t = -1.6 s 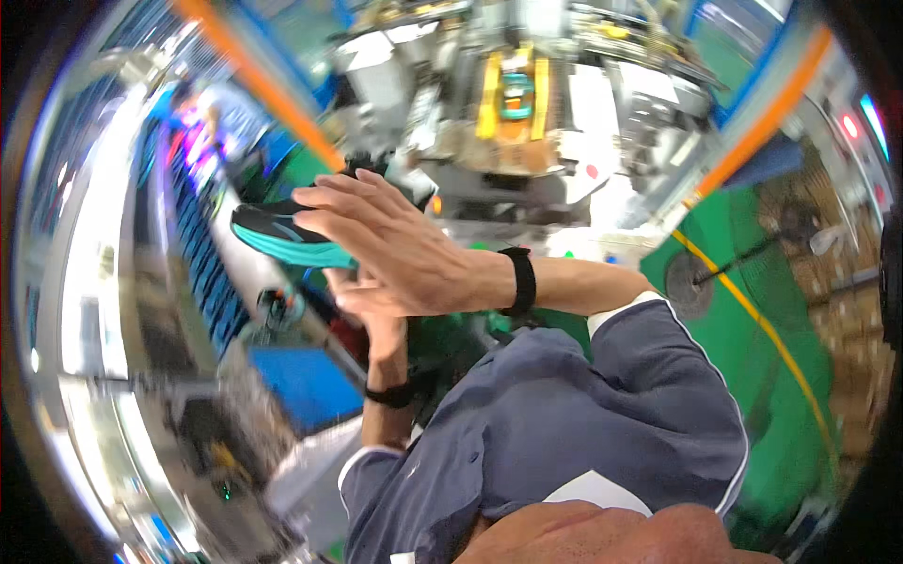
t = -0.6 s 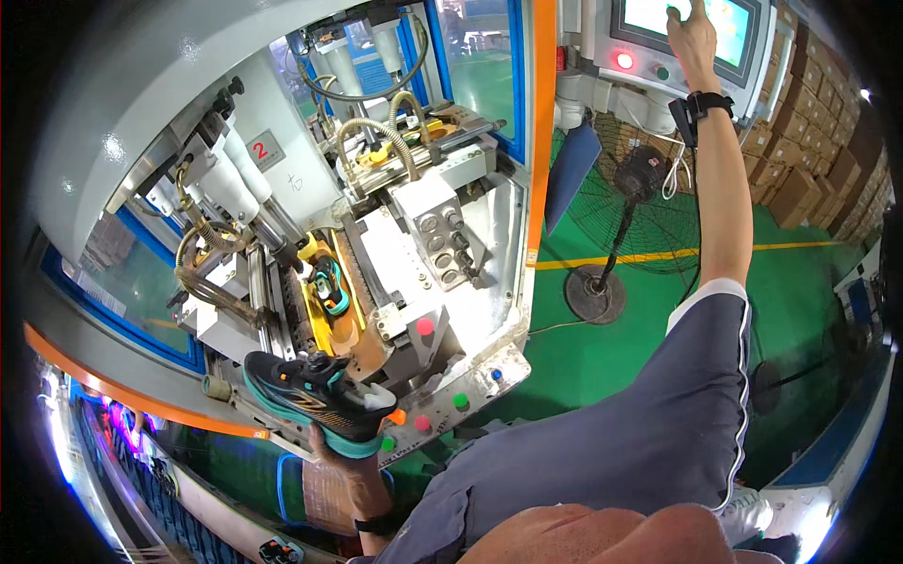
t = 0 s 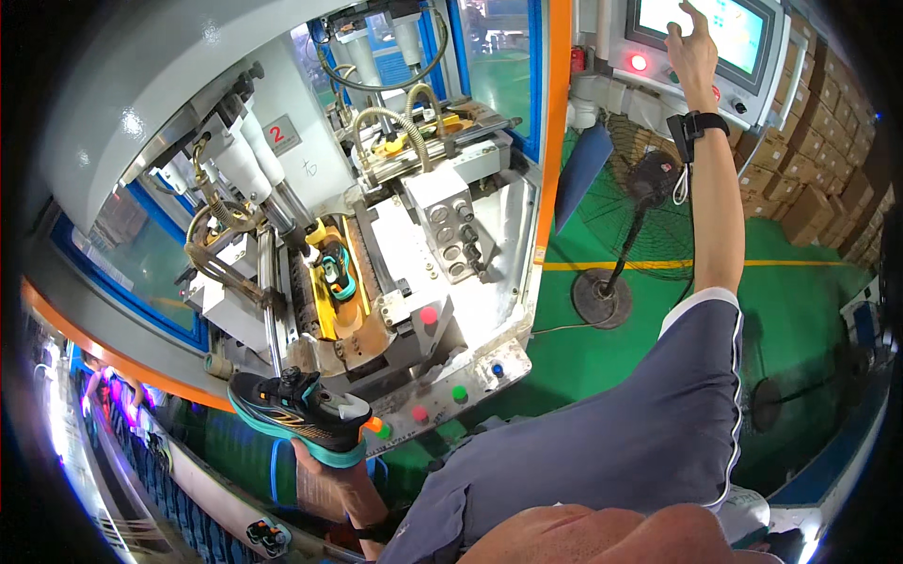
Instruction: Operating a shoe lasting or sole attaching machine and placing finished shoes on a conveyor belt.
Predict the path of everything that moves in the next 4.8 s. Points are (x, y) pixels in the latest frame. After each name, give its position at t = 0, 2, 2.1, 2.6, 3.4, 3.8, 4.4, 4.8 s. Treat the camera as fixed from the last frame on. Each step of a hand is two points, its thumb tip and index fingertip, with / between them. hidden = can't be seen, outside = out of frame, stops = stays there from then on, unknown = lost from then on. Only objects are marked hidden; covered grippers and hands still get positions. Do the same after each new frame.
black sneaker with teal sole: (299, 413) (307, 506) (301, 556) outside outside (325, 388) (467, 246) (373, 239)
black sneaker with yellow-teal sole: hidden hidden hidden hidden hidden (367, 265) (339, 261) (329, 303)
left hand: (293, 442)/(296, 394) (329, 524)/(298, 508) outside/(303, 557) outside outside (315, 420)/(303, 404) (362, 272)/(338, 273) (332, 321)/(335, 318)
right hand: (679, 23)/(690, 3) (345, 505)/(303, 477) (323, 550)/(279, 529) outside outside (347, 393)/(335, 351) (474, 242)/(482, 217) (359, 229)/(374, 215)

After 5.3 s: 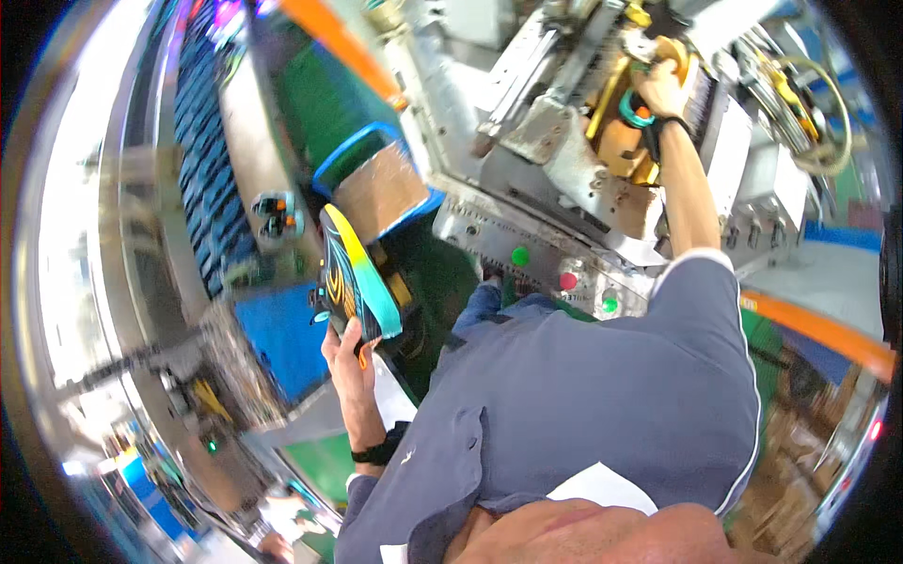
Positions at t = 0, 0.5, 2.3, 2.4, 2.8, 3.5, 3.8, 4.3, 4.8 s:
black sneaker with yellow-teal sole: (353, 279) (410, 353) (377, 472) stops
black sneaker with yellow-teal sole: (694, 204) (694, 204) (694, 204) (694, 204) (694, 204) (694, 204) (694, 204) (671, 82) (496, 157)
black sneaker with teal sole: hidden hidden hidden (162, 446) (175, 488) (519, 303) (721, 272) (753, 291) (659, 95)
left hand: (359, 324)/(348, 307) (415, 375)/(415, 365) (349, 419)/(350, 415) (349, 408)/(349, 400) (294, 454)/(277, 423) (497, 356)/(490, 285) (677, 185)/(654, 153) (650, 95)/(627, 70) (461, 211)/(453, 179)
right hand: (646, 75)/(665, 67) (491, 226)/(491, 221) unknown

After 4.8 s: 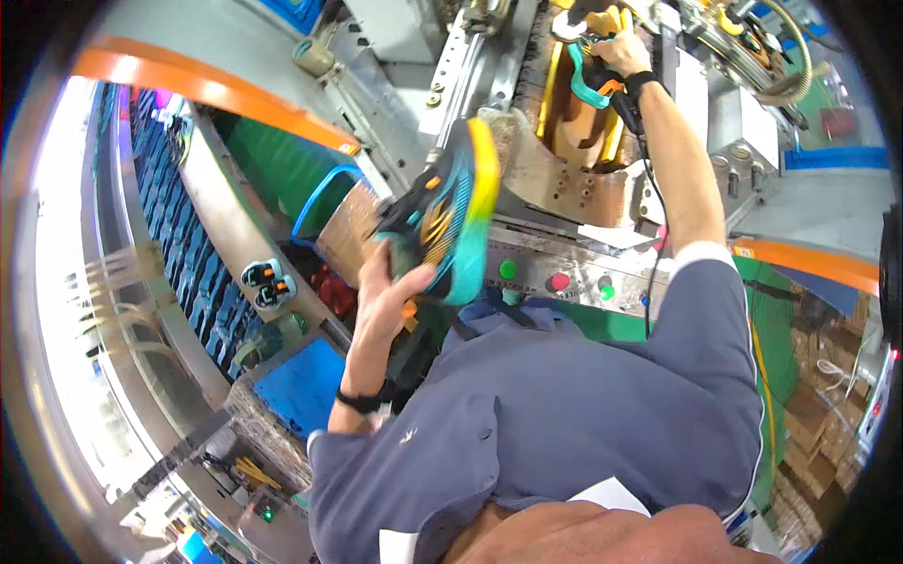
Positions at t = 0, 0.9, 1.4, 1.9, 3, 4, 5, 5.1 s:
black sneaker with yellow-teal sole: (440, 219) (442, 421) (414, 471) (379, 504) hidden hidden (340, 559) (340, 559)
black sneaker with yellow-teal sole: hidden hidden hidden hidden hidden (171, 481) (262, 453) (260, 456)
left hand: (429, 268)/(414, 233) (453, 408)/(450, 403) (420, 455)/(423, 451) (377, 496)/(385, 494) outside (179, 486)/(182, 496) (269, 478)/(271, 474) (275, 476)/(270, 474)
right hand: (591, 44)/(606, 45) (479, 238)/(474, 233) (401, 249)/(397, 239) (227, 342)/(218, 326) (243, 385)/(233, 375) (253, 406)/(238, 401) (260, 447)/(229, 431) (261, 447)/(231, 435)

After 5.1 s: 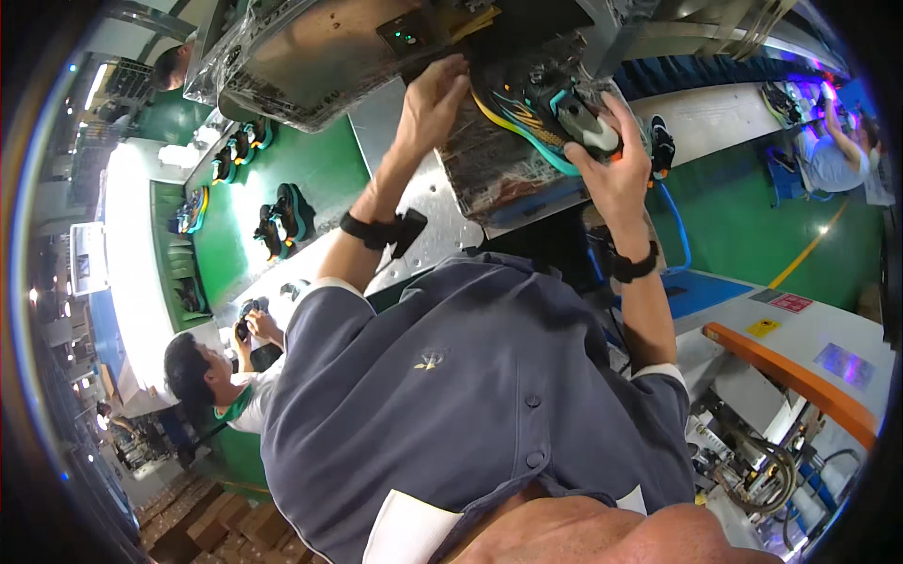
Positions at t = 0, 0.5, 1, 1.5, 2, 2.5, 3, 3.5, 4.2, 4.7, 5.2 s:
black sneaker with teal sole: hidden hidden hidden (656, 514) (656, 514) (656, 514) (656, 514) (656, 514) (662, 503) (646, 509) (639, 382)
black sneaker with yellow-teal sole: (547, 116) (513, 106) (559, 106) (632, 486) (565, 536) (618, 498) (633, 474) (651, 463) (584, 557) (628, 539) (655, 492)
left hand: (466, 80)/(461, 61) (468, 120)/(474, 106) (481, 124)/(483, 106) (625, 451)/(635, 442) (572, 528)/(571, 518) (621, 488)/(623, 474) (638, 459)/(636, 448) (656, 445)/(654, 440) (644, 509)/(667, 489) (651, 497)/(650, 492) (613, 382)/(623, 358)
right hand: (570, 144)/(608, 98) (549, 123)/(561, 76) (552, 129)/(605, 108) (607, 487)/(639, 495) (538, 541)/(549, 542) (579, 524)/(585, 531) (578, 524)/(584, 535) (574, 536)/(579, 547) (574, 562)/outside (634, 546)/(627, 550) (665, 489)/(662, 503)

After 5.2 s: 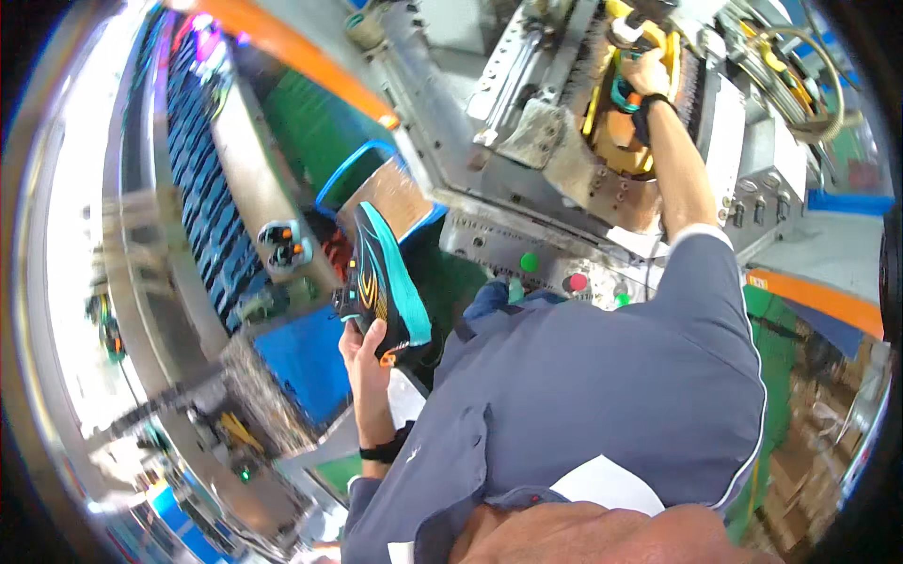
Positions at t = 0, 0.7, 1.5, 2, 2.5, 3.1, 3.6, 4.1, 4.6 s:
black sneaker with teal sole: (381, 282) (419, 398) (406, 461) (402, 478) (411, 481) hidden hidden hidden hidden
black sneaker with teal sole: hidden hidden hidden hidden hidden hidden (718, 217) (637, 60) (631, 137)
black sneaker with teal sole: hidden hidden hidden hidden hidden (222, 507) (578, 324) (761, 261) (706, 101)
left hand: (381, 323)/(373, 301) (425, 407)/(424, 397) (403, 473)/(405, 471) (413, 466)/(420, 476) (418, 467)/(424, 478) (281, 475)/(246, 428) (559, 293)/(551, 237) (645, 87)/(612, 63) (607, 147)/(607, 144)
right hand: (625, 59)/(650, 54) (492, 224)/(485, 219) outside (190, 502)/(199, 514) unknown

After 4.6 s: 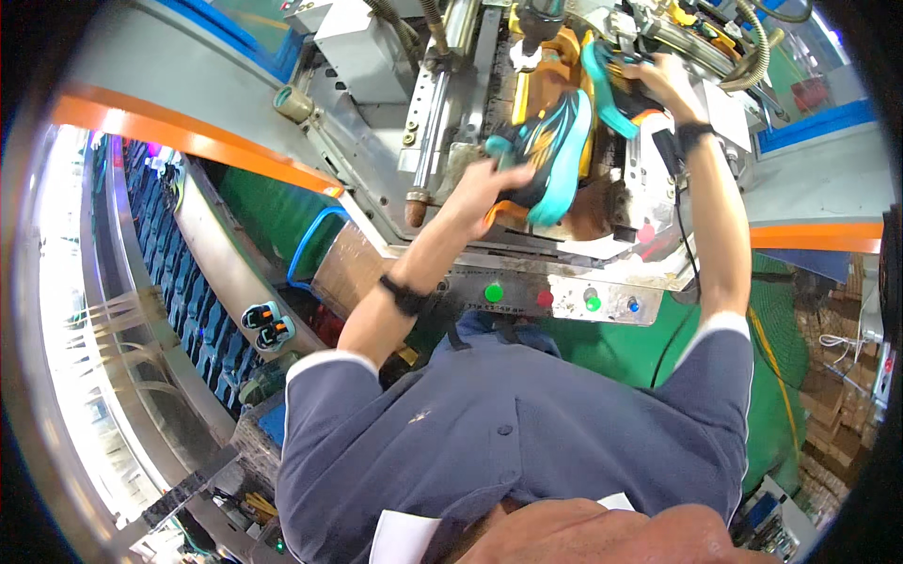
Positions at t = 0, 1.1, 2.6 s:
black sneaker with teal sole: (545, 155) (413, 467) (430, 516)
black sneaker with teal sole: (618, 87) (545, 93) hidden
left hand: (529, 169)/(532, 165) (422, 454)/(428, 448) (441, 495)/(453, 504)
right hand: (627, 68)/(641, 69) (468, 263)/(465, 260) unknown

